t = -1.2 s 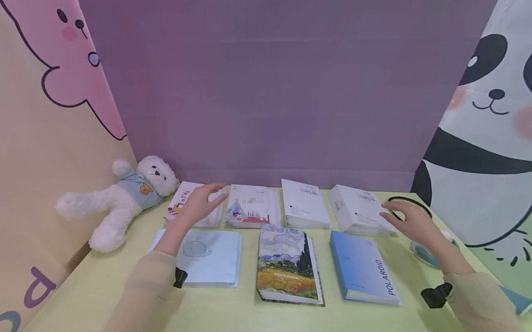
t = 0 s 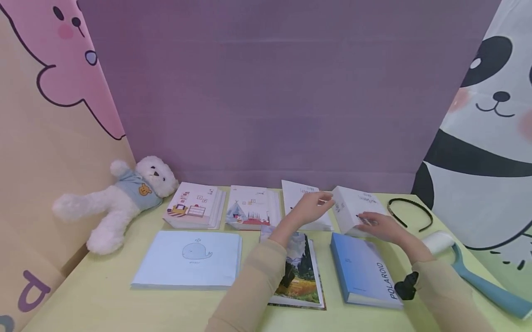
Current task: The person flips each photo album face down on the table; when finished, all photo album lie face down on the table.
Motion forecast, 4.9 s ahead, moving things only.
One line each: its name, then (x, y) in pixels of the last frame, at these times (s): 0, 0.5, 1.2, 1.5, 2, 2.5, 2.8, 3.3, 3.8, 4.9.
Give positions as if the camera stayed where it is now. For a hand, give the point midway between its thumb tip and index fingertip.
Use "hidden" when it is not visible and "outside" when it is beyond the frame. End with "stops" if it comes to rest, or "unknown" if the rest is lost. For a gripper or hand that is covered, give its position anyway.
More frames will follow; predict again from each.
white photo album with small text: (362, 209) (362, 209) (360, 210) (358, 207) (355, 202) (354, 197) (356, 197) (363, 196) (369, 198) (363, 207)
left hand: (340, 197) (349, 212) (356, 223) (357, 219) (351, 204) (356, 197) (359, 198) (368, 203) (371, 214) (359, 219)
right hand: (363, 219) (366, 221) (365, 222) (367, 219) (369, 206) (371, 199) (376, 198) (382, 195) (389, 194) (394, 208)

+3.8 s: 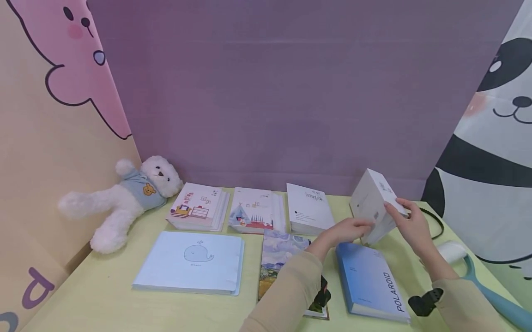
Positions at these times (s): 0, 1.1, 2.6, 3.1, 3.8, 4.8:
white photo album with small text: (377, 205) (370, 213) (368, 216) stops
left hand: (379, 222) (366, 227) (361, 220) (344, 205) (310, 197) (297, 212)
right hand: (398, 201) (404, 215) (401, 216) (376, 200) (334, 189) (306, 215)

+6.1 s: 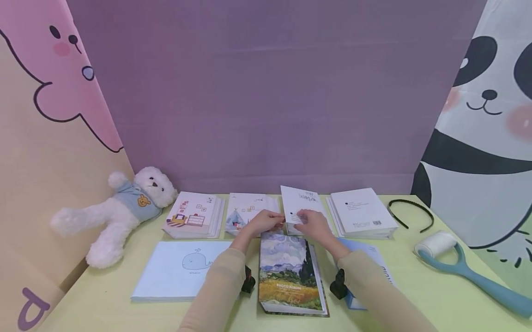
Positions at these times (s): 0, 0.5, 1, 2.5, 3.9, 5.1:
white photo album with small text: (304, 208) (299, 202) (297, 198) (307, 197) (309, 208) (305, 212)
left hand: (295, 214) (292, 203) (293, 199) (307, 201) (297, 215) (295, 219)
right hand: (305, 218) (305, 207) (307, 199) (320, 190) (334, 209) (333, 215)

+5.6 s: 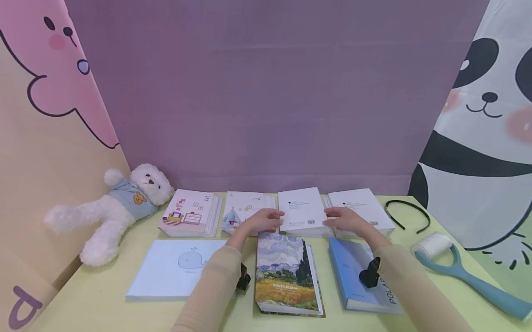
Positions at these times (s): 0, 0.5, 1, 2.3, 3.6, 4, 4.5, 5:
photo album with tent illustration: (248, 209) (248, 209) (248, 209) (248, 212) (246, 201) (243, 199) (240, 198) (239, 198)
left hand: (293, 217) (286, 210) (268, 203) (240, 217) (241, 200) (240, 193) (240, 190) (239, 186)
right hand: (331, 215) (326, 203) (302, 197) (273, 219) (266, 216) (257, 211) (251, 206) (251, 196)

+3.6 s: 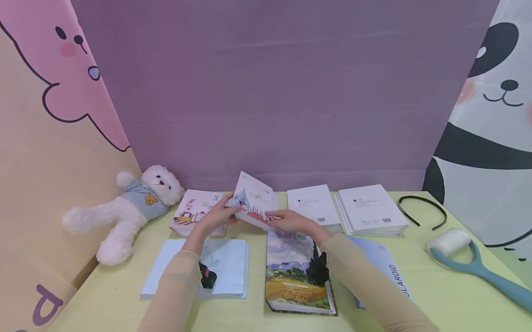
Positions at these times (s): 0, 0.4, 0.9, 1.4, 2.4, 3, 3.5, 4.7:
photo album with tent illustration: (254, 200) (251, 198) (248, 197) (247, 197) (253, 197) (257, 197) (268, 197) (264, 206)
left hand: (250, 199) (249, 192) (248, 189) (248, 186) (256, 191) (258, 196) (269, 201) (258, 216)
right hand: (275, 215) (266, 209) (260, 205) (260, 195) (269, 193) (274, 191) (286, 192) (291, 203)

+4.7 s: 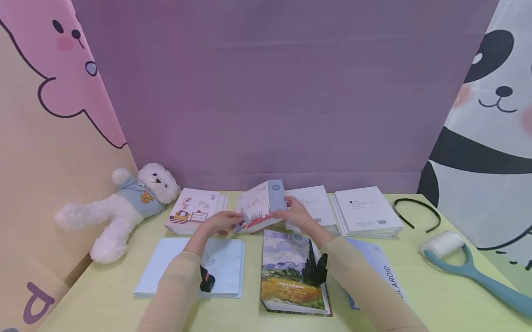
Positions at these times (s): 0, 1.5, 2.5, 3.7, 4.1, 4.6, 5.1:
left hand: (254, 216) (242, 216) (238, 211) (179, 208) (182, 216) (186, 222) (187, 214)
right hand: (288, 203) (281, 217) (276, 214) (223, 205) (216, 213) (214, 223) (215, 219)

